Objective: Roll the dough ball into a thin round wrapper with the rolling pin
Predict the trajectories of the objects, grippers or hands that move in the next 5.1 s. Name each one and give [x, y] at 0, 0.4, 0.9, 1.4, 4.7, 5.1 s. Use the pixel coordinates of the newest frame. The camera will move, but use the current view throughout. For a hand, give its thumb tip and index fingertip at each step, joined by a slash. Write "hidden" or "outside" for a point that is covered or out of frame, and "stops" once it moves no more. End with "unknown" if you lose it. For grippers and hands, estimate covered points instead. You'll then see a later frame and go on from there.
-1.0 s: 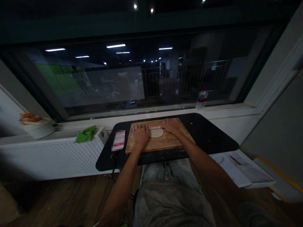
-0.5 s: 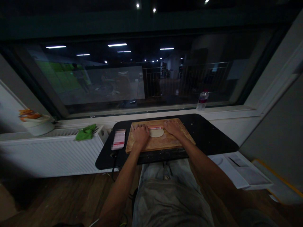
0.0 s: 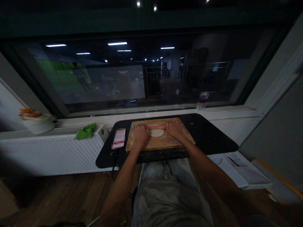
wooden rolling pin with red and white label: [156, 127] [156, 128] [157, 130] [157, 131] [158, 132] [158, 133]
right hand: [167, 124]/[167, 125] [168, 125]/[167, 123] [169, 126]/[168, 127] [170, 128]/[169, 129] [168, 128]/[169, 130] [169, 131]/[169, 130]

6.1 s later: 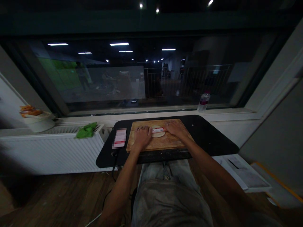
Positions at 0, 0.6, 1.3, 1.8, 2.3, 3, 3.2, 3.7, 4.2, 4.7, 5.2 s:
left hand: [150, 128]/[148, 130] [151, 128]/[149, 131] [151, 129]/[150, 130] [151, 129]/[149, 125] [152, 130]/[148, 123] [151, 129]/[150, 124] [151, 129]/[150, 125] [151, 129]/[151, 128] [152, 129]/[151, 130] [152, 129]/[151, 131] [152, 129]/[152, 127]
right hand: [166, 125]/[166, 125] [169, 129]/[170, 131] [168, 132]/[170, 134] [168, 126]/[169, 127] [162, 123]/[168, 117] unknown

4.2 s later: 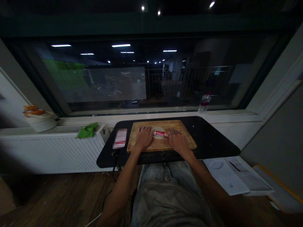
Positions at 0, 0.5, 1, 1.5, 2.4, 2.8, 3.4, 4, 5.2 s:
left hand: [153, 130]/[152, 131] [153, 130]/[152, 132] [153, 130]/[153, 127] [153, 131]/[152, 126] [148, 128]/[147, 130] [148, 130]/[147, 133] [148, 131]/[148, 133] [148, 132]/[149, 132] [150, 129]/[150, 123]
right hand: [168, 132]/[171, 129] [169, 136]/[170, 131] [167, 132]/[169, 132] [168, 128]/[169, 128] [169, 127]/[168, 126] [170, 128]/[170, 129] [172, 131]/[172, 131] [172, 133]/[172, 130] [168, 125]/[168, 125]

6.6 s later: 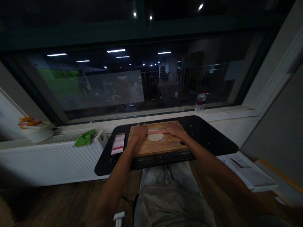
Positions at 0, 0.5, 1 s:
right hand: [167, 127]/[164, 125] [167, 130]/[168, 130] [166, 133]/[167, 132]

